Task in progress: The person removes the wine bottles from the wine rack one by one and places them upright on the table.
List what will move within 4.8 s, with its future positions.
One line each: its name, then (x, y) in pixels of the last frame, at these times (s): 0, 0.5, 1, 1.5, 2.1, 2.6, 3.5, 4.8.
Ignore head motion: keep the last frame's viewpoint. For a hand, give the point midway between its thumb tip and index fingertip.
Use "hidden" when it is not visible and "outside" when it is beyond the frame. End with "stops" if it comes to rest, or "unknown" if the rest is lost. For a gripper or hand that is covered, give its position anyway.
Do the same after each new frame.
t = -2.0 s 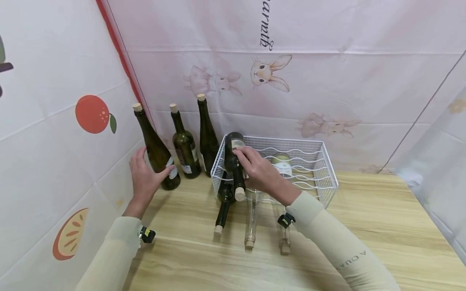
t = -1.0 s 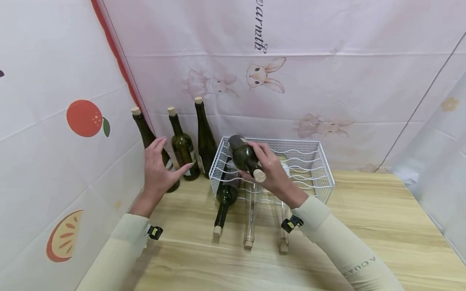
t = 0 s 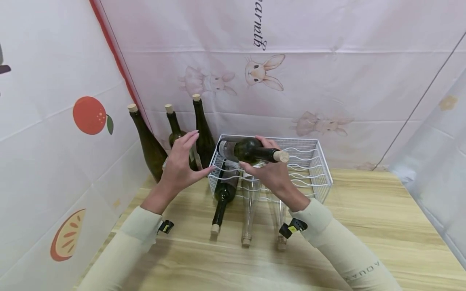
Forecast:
dark green wine bottle with cork: (248, 150) (249, 151) (252, 152) (253, 154) (253, 156) (255, 155) (248, 154) (210, 154)
left hand: (204, 151) (218, 156) (229, 156) (234, 157) (239, 157) (241, 157) (233, 156) (205, 156)
right hand: (243, 151) (244, 151) (247, 152) (247, 153) (246, 156) (250, 155) (260, 166) (319, 163)

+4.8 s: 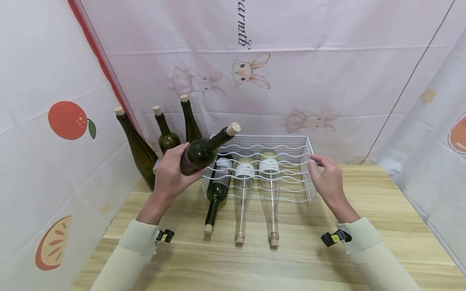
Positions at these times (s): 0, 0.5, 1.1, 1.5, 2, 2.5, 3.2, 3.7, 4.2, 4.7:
dark green wine bottle with cork: (199, 154) (187, 155) (181, 161) (177, 164) (175, 166) stops
left hand: (194, 157) (184, 160) (178, 165) (175, 167) (174, 168) (173, 167) (170, 167) (168, 168) (169, 178) (189, 187)

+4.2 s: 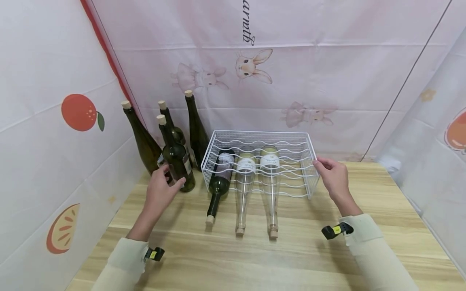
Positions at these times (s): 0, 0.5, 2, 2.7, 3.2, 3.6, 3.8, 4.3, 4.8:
green wine bottle with purple label: (221, 177) (221, 177) (222, 177) (221, 178) (219, 179) (219, 183) (218, 185) (215, 189) (213, 191)
left hand: (173, 172) (192, 181) (214, 181) (215, 182) (214, 185) (212, 187) (212, 190) (209, 197) (207, 199)

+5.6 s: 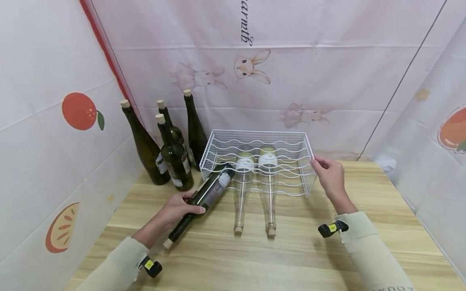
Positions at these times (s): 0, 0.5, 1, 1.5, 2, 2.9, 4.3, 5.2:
green wine bottle with purple label: (206, 196) (203, 195) (201, 195) (199, 194) (200, 194) (204, 194) (229, 196) (245, 193)
left hand: (198, 202) (193, 201) (190, 201) (187, 201) (186, 201) (189, 201) (214, 200) (230, 197)
right hand: (309, 158) (308, 159) (309, 158) (308, 158) (309, 160) (300, 167) (270, 187) (259, 196)

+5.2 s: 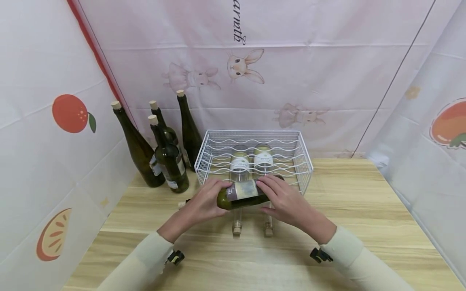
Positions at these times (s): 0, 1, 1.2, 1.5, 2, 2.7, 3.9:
green wine bottle with purple label: (242, 193) (258, 194) (261, 193) (263, 192) (268, 189) (277, 180) (297, 156)
left hand: (226, 198) (242, 197) (243, 196) (246, 192) (250, 191) (246, 184) (233, 184)
right hand: (255, 195) (260, 192) (262, 192) (264, 191) (271, 188) (282, 181) (309, 166)

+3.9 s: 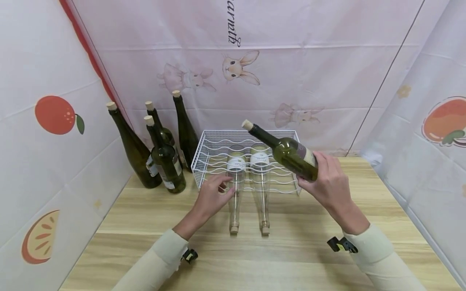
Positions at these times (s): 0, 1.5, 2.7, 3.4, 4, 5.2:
green wine bottle with purple label: (291, 155) (318, 143) (316, 139) stops
clear glass bottle with cork: (235, 181) (235, 181) (235, 181) (243, 168) (240, 168) (246, 173)
left hand: (230, 183) (228, 189) (233, 194) (236, 195) stops
right hand: (303, 165) (316, 152) (310, 149) (308, 148) (309, 151) (315, 153)

